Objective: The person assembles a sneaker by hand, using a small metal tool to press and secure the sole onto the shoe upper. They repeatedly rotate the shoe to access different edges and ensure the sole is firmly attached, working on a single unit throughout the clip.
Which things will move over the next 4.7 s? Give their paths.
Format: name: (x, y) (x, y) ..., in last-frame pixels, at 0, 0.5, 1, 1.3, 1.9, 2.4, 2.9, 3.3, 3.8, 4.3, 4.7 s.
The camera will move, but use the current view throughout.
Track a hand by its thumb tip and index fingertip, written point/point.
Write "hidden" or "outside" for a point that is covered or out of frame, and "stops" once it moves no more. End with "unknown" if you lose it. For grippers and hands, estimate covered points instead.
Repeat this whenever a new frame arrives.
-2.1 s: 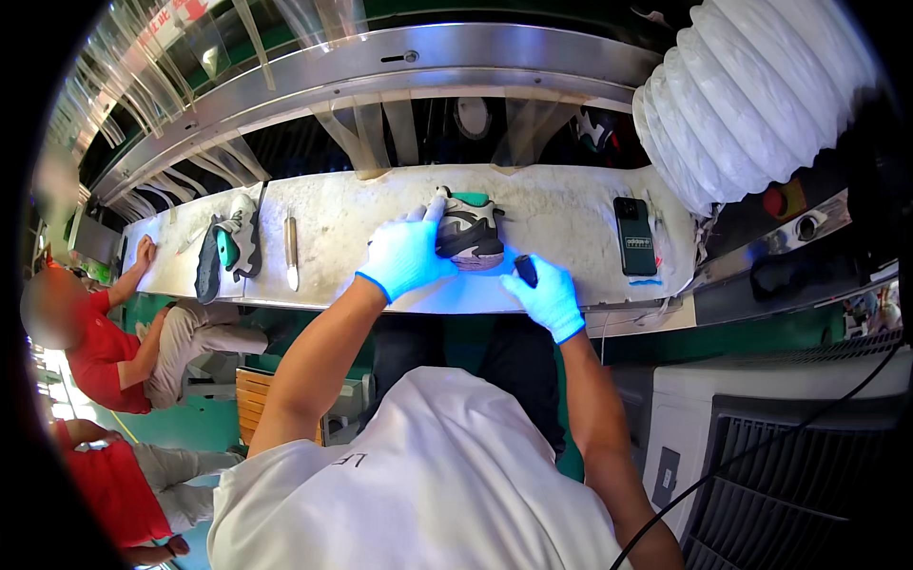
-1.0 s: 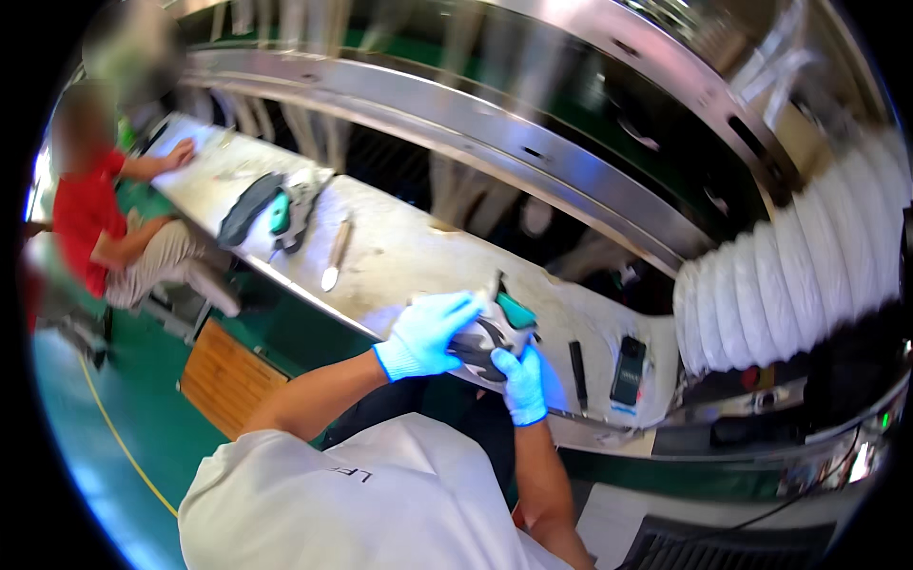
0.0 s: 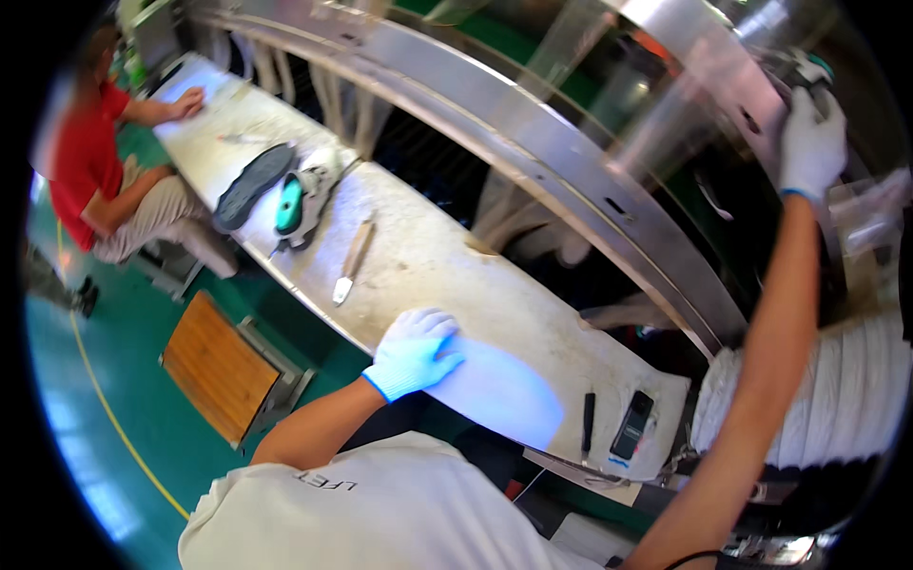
grey sneaker upper on green last: (572, 247) (572, 247) (573, 254) (574, 259) (466, 371) (450, 388) (506, 376) (521, 399) (514, 426) stops
black sole with pink tread: (716, 192) (714, 174) (714, 171) (715, 172) (690, 237) (504, 390) (527, 390) (511, 471) (504, 477) (497, 485) (498, 488)
left hand: (458, 358)/(453, 328) (540, 322)/(546, 280) (587, 244)/(579, 232) (579, 272)/(571, 260) (458, 430)/(460, 414) (423, 446)/(415, 404) (475, 421)/(502, 412) (508, 436)/(520, 399) (493, 494)/(488, 470) (501, 496)/(471, 483) (499, 496)/(473, 468)
right hand: (801, 88)/(818, 91) (708, 203)/(723, 197) (708, 197)/(715, 182) (707, 198)/(710, 186) (672, 322)/(677, 305) (472, 450)/(509, 428) (506, 442)/(521, 430) (535, 469)/(548, 447) (503, 480)/(522, 470) (489, 484)/(513, 487) (491, 481)/(516, 482)

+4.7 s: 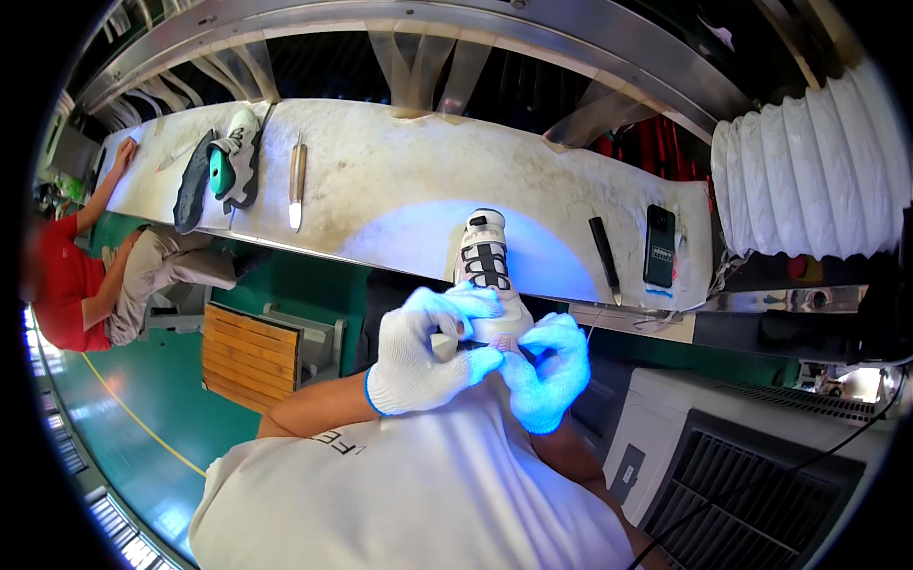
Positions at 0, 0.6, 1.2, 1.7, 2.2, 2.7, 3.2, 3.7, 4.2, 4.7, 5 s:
grey sneaker upper on green last: (486, 274) (481, 256) (478, 250) (472, 253) (475, 252) (476, 262) (459, 272) (459, 272) (451, 267) (438, 271) (465, 273)
black sole with pink tread: (499, 346) (476, 350) (464, 320) (457, 319) (461, 319) (470, 321) (456, 328) (454, 328) (451, 323) (452, 332) (464, 324)
black-handled metal blade tool: (605, 258) (605, 258) (605, 258) (605, 258) (605, 258) (595, 237) (502, 258) (500, 266) (513, 265) (497, 263) (564, 207)
left hand: (502, 355)/(459, 331) (459, 339)/(464, 304) (440, 328)/(446, 287) (459, 334)/(433, 280) (452, 339)/(437, 274) (444, 360)/(425, 281) (452, 362)/(422, 289) (453, 361)/(420, 287) (452, 354)/(413, 284) (437, 347)/(401, 283) (443, 352)/(411, 287)
right hand: (494, 342)/(523, 334) (436, 346)/(497, 285) (424, 315)/(478, 270) (419, 320)/(474, 269) (431, 324)/(484, 277) (585, 238)/(614, 225) (538, 193)/(522, 212) (539, 202)/(520, 225) (559, 200)/(532, 227) (505, 204)/(488, 221) (563, 195)/(582, 193)

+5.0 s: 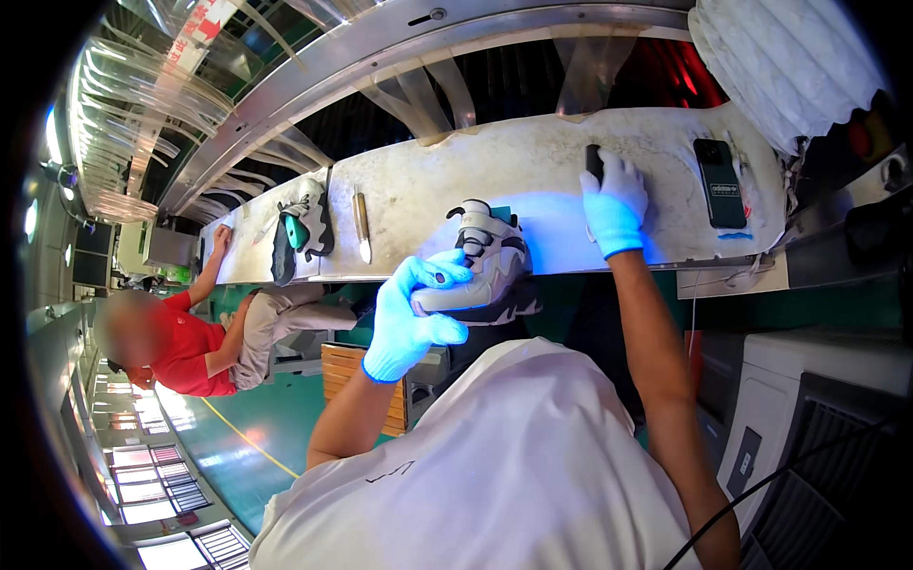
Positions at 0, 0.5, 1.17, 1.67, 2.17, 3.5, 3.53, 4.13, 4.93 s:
grey sneaker upper on green last: (482, 261) (484, 253) (480, 246) (474, 234) (478, 230) (466, 235) (465, 233) (479, 242) (474, 239)
black sole with pink tread: (492, 309) (484, 313) (478, 305) (470, 290) (470, 279) (447, 280) (444, 281) (464, 281) (474, 281)
black-handled metal blade tool: (595, 174) (611, 193) stops
left hand: (469, 336)/(440, 285) (464, 323)/(439, 272) (464, 317)/(434, 278) (449, 295)/(427, 265) (463, 289)/(442, 253) (441, 283)/(432, 256) (445, 278)/(434, 254) (447, 300)/(449, 242) (457, 293)/(450, 248)
right hand: (589, 162)/(607, 153) (469, 333)/(499, 299) (455, 321)/(489, 277) (451, 306)/(477, 248) (450, 301)/(484, 241) (435, 291)/(451, 232) (435, 292)/(450, 233) (477, 305)/(500, 248) (464, 293)/(485, 236)

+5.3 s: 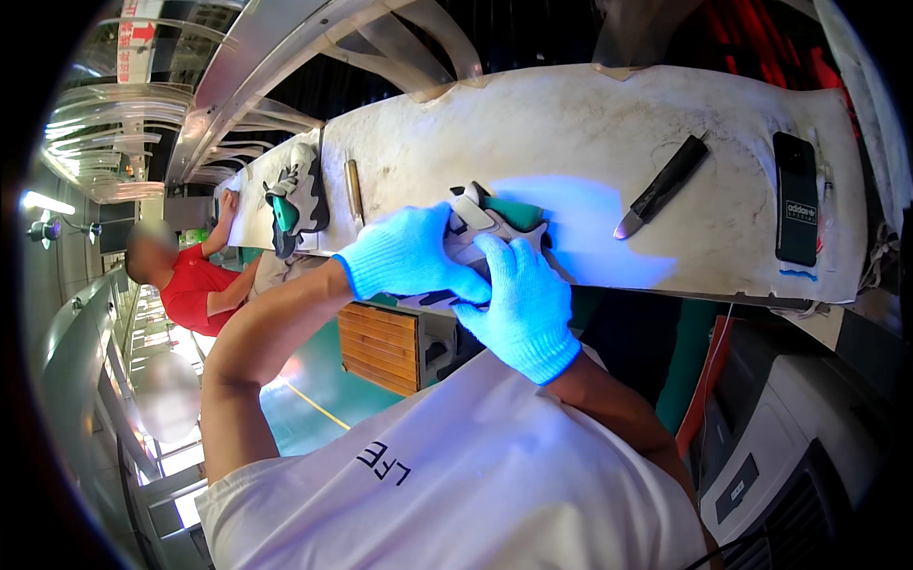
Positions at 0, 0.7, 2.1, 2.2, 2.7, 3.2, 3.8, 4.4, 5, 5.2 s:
grey sneaker upper on green last: (478, 232) (459, 262) (503, 199) (508, 208) (524, 221) (515, 292) (463, 293) (516, 282) (504, 288) (491, 275)
black sole with pink tread: (442, 299) (451, 315) (512, 252) (523, 260) (561, 237) (505, 335) (441, 346) (497, 401) (489, 398) (486, 386)
left hand: (481, 295)/(443, 231) (381, 279)/(432, 243) (503, 292)/(487, 222) (519, 274)/(499, 205) (538, 315)/(534, 274) (531, 366)/(512, 305) (449, 416)/(429, 389) (510, 414)/(498, 378) (507, 417)/(491, 382) (502, 406)/(487, 364)
right hand: (464, 301)/(480, 240) (488, 319)/(472, 269) (529, 286)/(563, 232) (535, 280)/(556, 242) (548, 287)/(574, 241) (462, 358)/(487, 296) (411, 414)/(438, 331) (481, 432)/(501, 370) (494, 406)/(502, 378) (468, 393)/(488, 357)

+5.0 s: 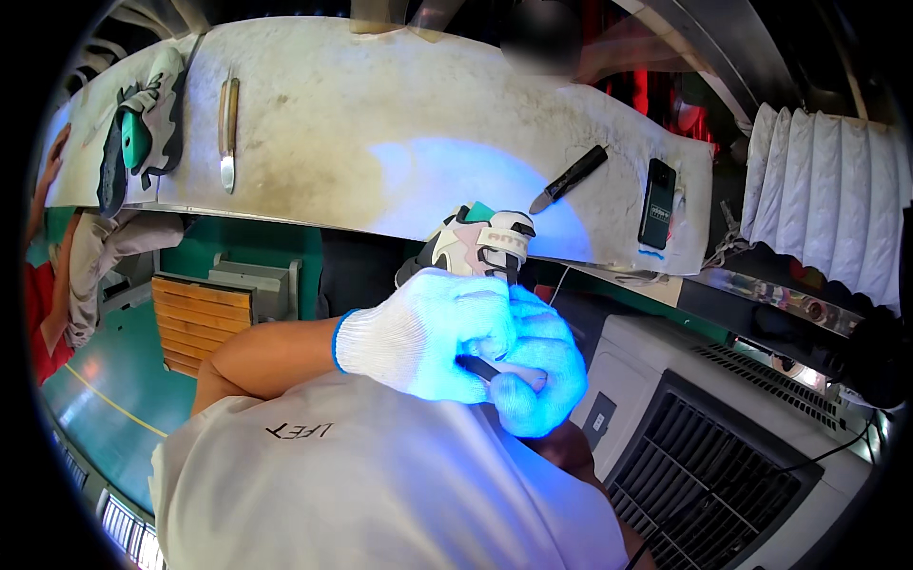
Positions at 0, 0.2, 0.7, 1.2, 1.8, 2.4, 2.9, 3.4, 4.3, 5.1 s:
grey sneaker upper on green last: (479, 254) (473, 240) (473, 246) (492, 212) (467, 180) (461, 183) (451, 164) (443, 183) (505, 142) (539, 188)
black sole with pink tread: (478, 368) (482, 355) (457, 312) (514, 316) (454, 229) (468, 243) (470, 235) (423, 235) (553, 142) (591, 209)
left hand: (486, 383)/(485, 349) (485, 372)/(488, 331) (461, 348)/(434, 295) (522, 342)/(508, 273) (416, 259)/(430, 187) (435, 259)/(443, 227) (454, 264)/(470, 212) (357, 188)/(380, 151) (484, 197)/(478, 111) (515, 235)/(539, 148)
right hand: (486, 374)/(500, 342) (461, 367)/(492, 323) (443, 355)/(483, 277) (485, 367)/(531, 301) (471, 269)/(512, 210) (470, 263)/(499, 204) (465, 252)/(488, 192) (488, 219)/(516, 202) (558, 170)/(582, 75) (599, 285)/(609, 163)

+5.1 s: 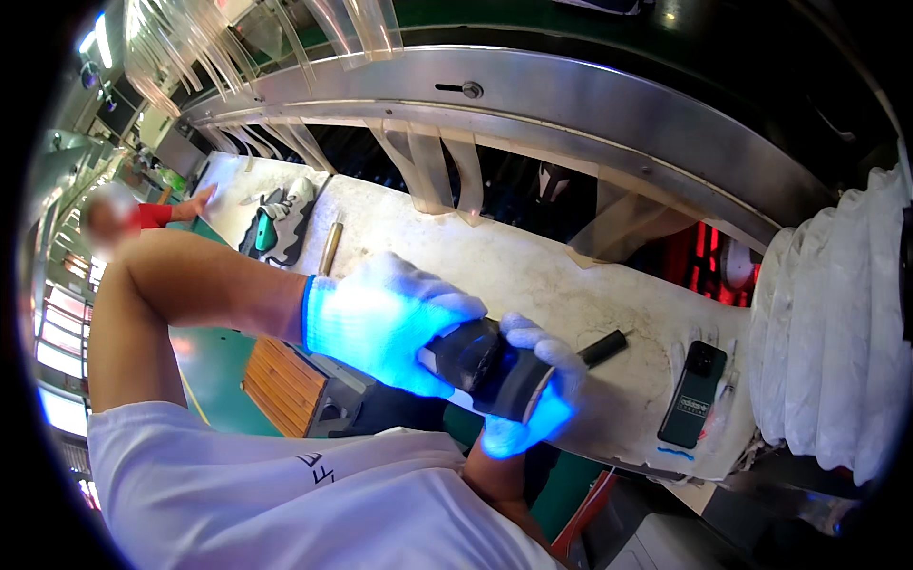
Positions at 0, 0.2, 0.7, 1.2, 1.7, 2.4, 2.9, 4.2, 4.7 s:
grey sneaker upper on green last: (459, 353) (474, 354) (486, 379) (547, 412) (495, 352) (410, 352) (410, 333) (403, 328) (431, 324)
black sole with pink tread: (516, 385) (516, 381) (531, 390) (576, 402) (526, 441) (408, 396) (408, 376) (390, 384) (431, 362)
black-handled metal blade tool: (596, 352) (596, 352) (596, 352) (596, 352) (596, 352) (610, 324) (561, 342) (454, 346) (499, 324)
left hand: (446, 388)/(476, 322) (454, 385)/(494, 319) (477, 400)/(516, 333) (517, 406)/(530, 373) (499, 459)/(511, 425) (387, 419)/(373, 315) (387, 398)/(396, 301) (401, 401)/(397, 314) (428, 385)/(417, 302)
right hand: (489, 451)/(551, 345) (467, 445)/(539, 340) (500, 439)/(556, 355) (579, 424)/(603, 353) (557, 440)/(561, 385) (589, 334)/(627, 302) (560, 307)/(554, 315) (480, 285)/(453, 320) (493, 261)/(495, 295)

